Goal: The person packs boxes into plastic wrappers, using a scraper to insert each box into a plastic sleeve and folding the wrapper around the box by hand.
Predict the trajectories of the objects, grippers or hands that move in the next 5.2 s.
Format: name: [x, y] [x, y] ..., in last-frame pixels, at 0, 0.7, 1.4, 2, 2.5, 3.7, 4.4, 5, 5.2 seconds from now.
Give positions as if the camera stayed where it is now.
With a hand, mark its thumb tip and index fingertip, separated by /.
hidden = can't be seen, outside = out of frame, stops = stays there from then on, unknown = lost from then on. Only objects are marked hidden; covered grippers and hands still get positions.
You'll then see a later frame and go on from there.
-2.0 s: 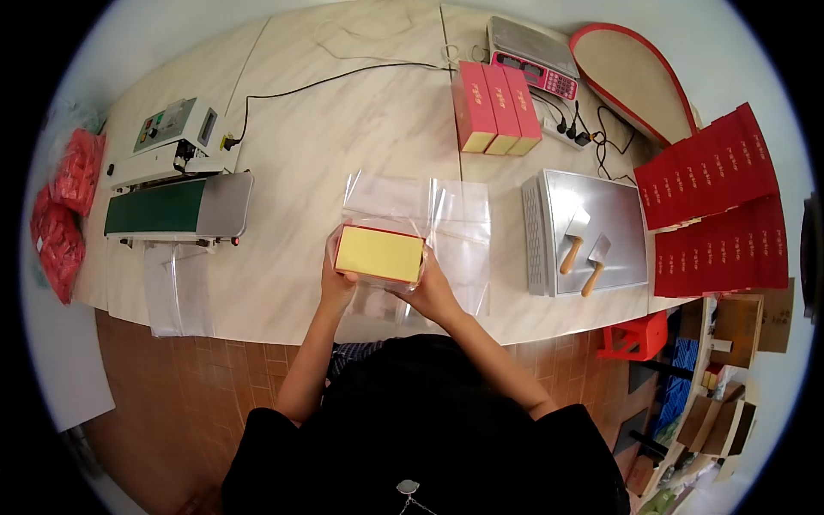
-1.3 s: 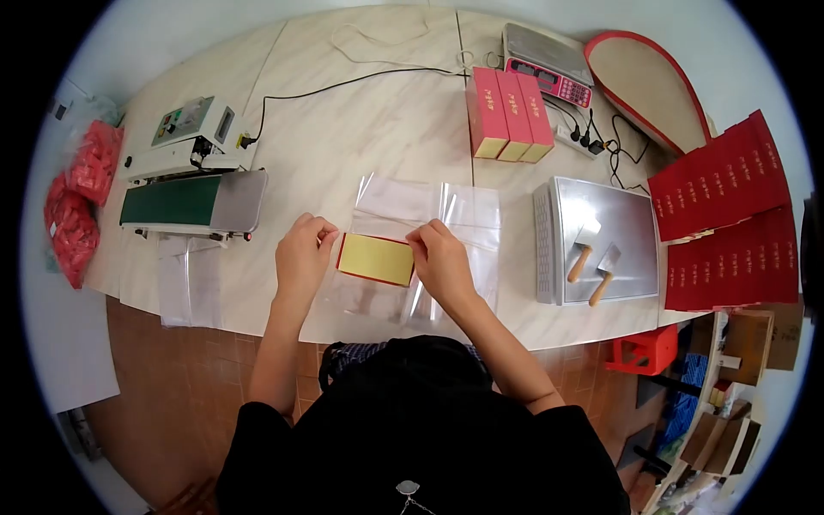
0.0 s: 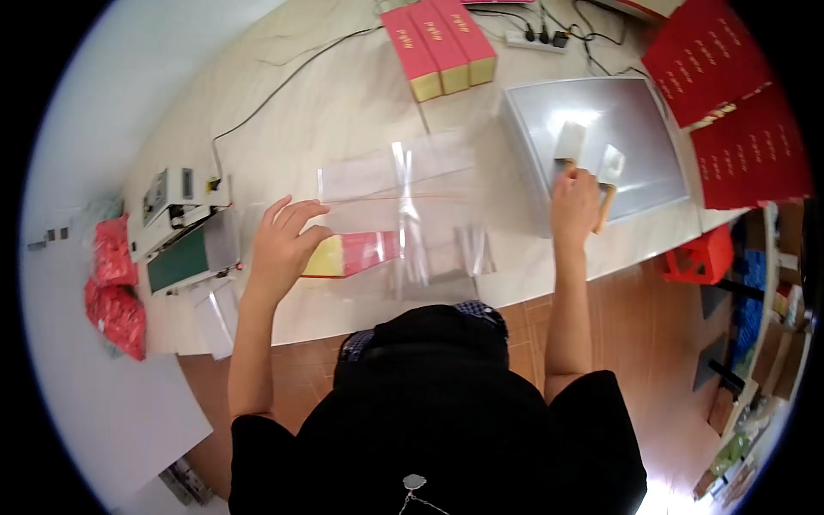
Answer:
red box with gold ends in clear wrap: [345, 254] [331, 248] [318, 255] [306, 256] [296, 258] [309, 259] [315, 258] stops
square-bladed scraper with wooden handle: [566, 161] [561, 155] [383, 250] [346, 257] [334, 264] [331, 276] [333, 270] [328, 259] [332, 258]
left hand: [319, 237]/[324, 230] [328, 251]/[319, 264] [316, 253]/[309, 259] [319, 298]/[302, 260] [300, 288]/[294, 262] [308, 264]/[297, 264] [303, 252]/[302, 252] [312, 249]/[304, 241] [310, 257]/[307, 257]
right hand: [561, 176]/[572, 178] [556, 170]/[569, 177] [414, 262]/[418, 250] [377, 273]/[378, 264] [368, 275]/[377, 268] [374, 293]/[366, 281] [375, 279]/[376, 266] [367, 268]/[373, 259] [372, 266]/[378, 259]

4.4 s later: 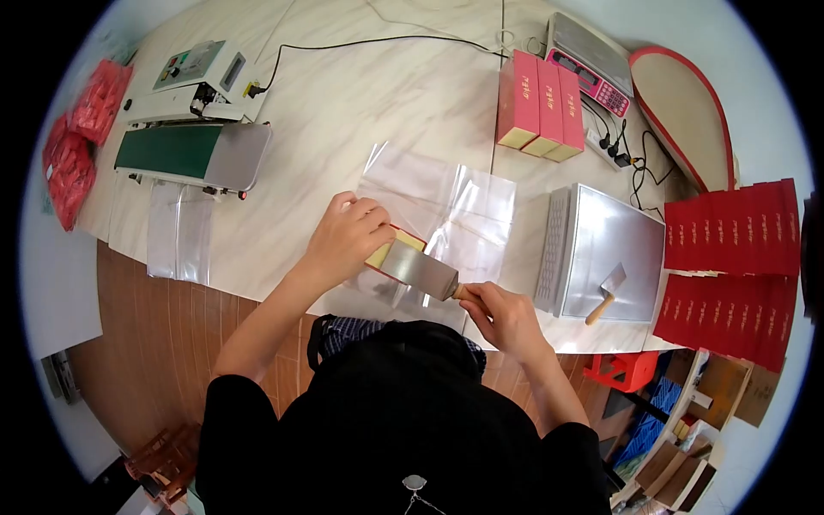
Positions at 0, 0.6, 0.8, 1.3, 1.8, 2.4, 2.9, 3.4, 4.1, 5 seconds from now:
red box with gold ends in clear wrap: [393, 251] [393, 256] [397, 257] [386, 248] [398, 237] [470, 257] [373, 252] [378, 249] stops
square-bladed scraper with wooden handle: [447, 285] [447, 275] [447, 274] [532, 266] [589, 266] stops
tapered scraper with wooden handle: [608, 292] [608, 292] [608, 292] [608, 292] [608, 292] [608, 292] [608, 292] [608, 292] [543, 264] [438, 275]
left hand: [383, 238]/[384, 238] [398, 242]/[398, 231] [393, 249]/[392, 247] [337, 250]/[316, 181] [380, 256]/[382, 201] [431, 278]/[426, 247] [312, 243]/[337, 223] [331, 230]/[337, 229] [393, 254]/[382, 252] [365, 232]/[364, 224]
right hand: [463, 304]/[470, 293] [463, 292]/[470, 287] [465, 291]/[473, 287] [554, 288]/[557, 286] [583, 278]/[599, 280] [444, 281]/[491, 268] [390, 287]/[414, 236] [588, 271]/[605, 265] [555, 287]/[556, 280] [459, 295]/[463, 285]

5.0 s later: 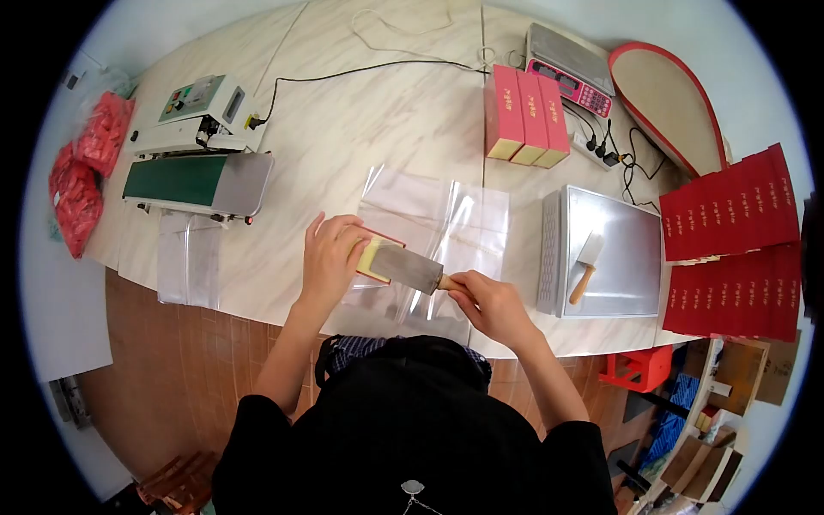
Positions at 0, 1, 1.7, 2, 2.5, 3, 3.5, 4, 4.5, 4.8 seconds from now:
red box with gold ends in clear wrap: [373, 255] [362, 249] [349, 253] [353, 253] [359, 250] [363, 252] [364, 254] [355, 251] [361, 249] [368, 248]
tapered scraper with wooden handle: [431, 277] [441, 275] [397, 252] [386, 260] [386, 266] [391, 269] [431, 295] [387, 264] [415, 273] [432, 286]
left hand: [362, 243]/[361, 235] [349, 258]/[355, 252] [322, 262]/[330, 244] [318, 266]/[334, 235] [359, 271]/[357, 268] [363, 256]/[357, 256] [366, 254]/[360, 251] [337, 216]/[349, 213] [310, 231]/[344, 209] [312, 225]/[342, 208]
right hand: [452, 295]/[456, 284] [464, 289]/[467, 277] [422, 270]/[426, 257] [409, 277]/[413, 265] [407, 278]/[410, 267] [415, 283]/[415, 272] [462, 302]/[463, 293] [416, 278]/[417, 267] [442, 287]/[443, 276] [458, 302]/[462, 294]

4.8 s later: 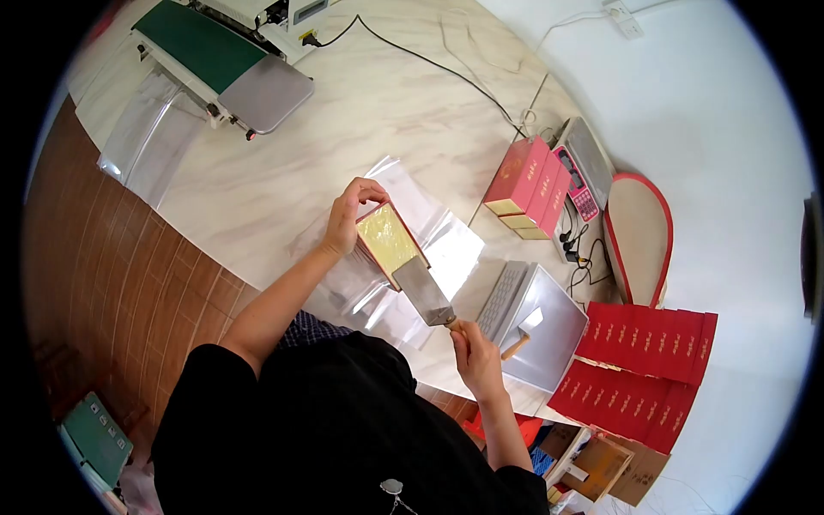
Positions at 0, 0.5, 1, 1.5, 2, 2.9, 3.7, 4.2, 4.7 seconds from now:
red box with gold ends in clear wrap: [389, 245] [386, 244] [388, 248] [388, 249] [388, 248] [426, 237] [510, 157] [506, 165] [506, 165]
tapered scraper with wooden handle: [438, 310] [411, 273] [409, 270] [409, 274] [534, 304] [532, 357] stops
left hand: [352, 194]/[378, 191] [347, 186]/[391, 201] [347, 188]/[389, 205] [348, 190]/[388, 208] [359, 225]/[377, 194] [432, 207]/[425, 189] [401, 222]/[403, 228] [408, 216]/[411, 221] [425, 293]/[424, 296]
right hand: [453, 332]/[458, 327] [428, 299]/[433, 289] [419, 294]/[425, 291] [417, 299]/[427, 296] [528, 313]/[517, 314] [448, 289]/[481, 271] [498, 158]/[517, 151] [525, 280]/[539, 273] [572, 443]/[575, 455]

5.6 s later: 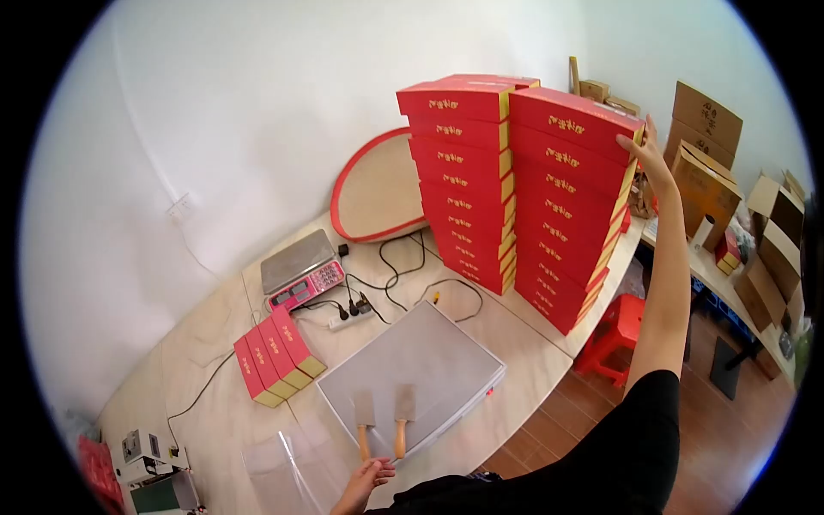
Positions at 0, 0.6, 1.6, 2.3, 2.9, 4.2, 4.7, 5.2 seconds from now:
red box with gold lettering and emblem: [575, 122] [562, 283] [309, 500] outside [295, 494] [287, 478] stops
clear plastic wrapper sheet: [283, 479] [283, 479] [283, 479] [303, 498] [292, 495] [270, 494] [289, 496] [287, 495]
left hand: [374, 459]/[385, 458] [479, 352]/[512, 331] [283, 508]/[266, 485] outside [305, 507]/[289, 491] [272, 487]/[250, 474] [278, 488]/[267, 473] [271, 474]/[262, 460]
right hand: [617, 133]/[651, 113] [551, 392]/[619, 345] [291, 500]/[312, 483] outside/[339, 504] [281, 501]/[290, 477] [271, 514]/[258, 495] outside/[288, 505] outside/[285, 506]

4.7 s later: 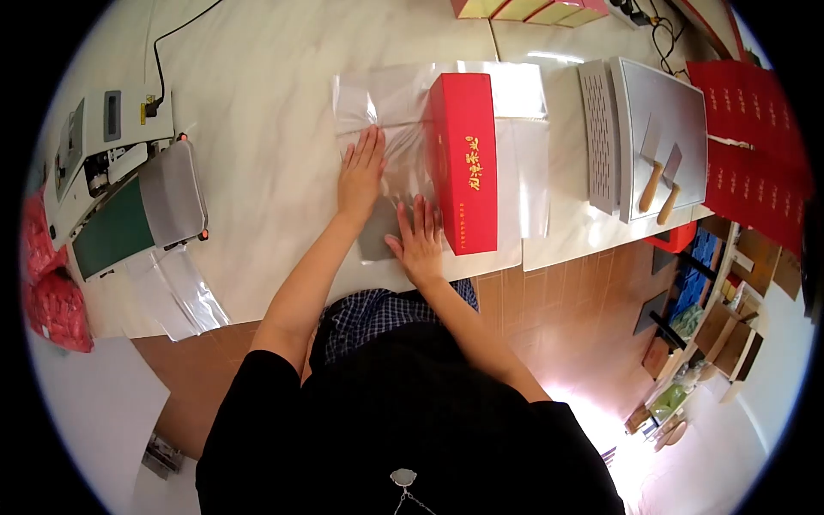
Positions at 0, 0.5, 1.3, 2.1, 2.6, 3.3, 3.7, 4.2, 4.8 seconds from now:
red box with gold lettering and emblem: [463, 162] [463, 162] [463, 162] [463, 162] [463, 162] [468, 158] [471, 166] [464, 236] [469, 231]
clear plastic wrapper sheet: [431, 191] [435, 190] [429, 189] [431, 190] [457, 183] [461, 174] [464, 173] [460, 198] [468, 184]
left hand: [386, 163]/[380, 131] [384, 133]/[383, 103] [376, 208]/[350, 178] [378, 104]/[337, 69] [441, 107]/[406, 62] [457, 131]/[422, 102] [396, 124]/[432, 136] [347, 146]/[373, 168] [472, 158]/[462, 156]
right hand: [387, 238]/[402, 204] [394, 236]/[400, 204] [368, 253]/[402, 202] [435, 254]/[442, 262] [475, 255]/[474, 265] [443, 191]/[464, 152] [457, 200]/[473, 160] [487, 255]/[452, 250] [490, 254]/[458, 244]

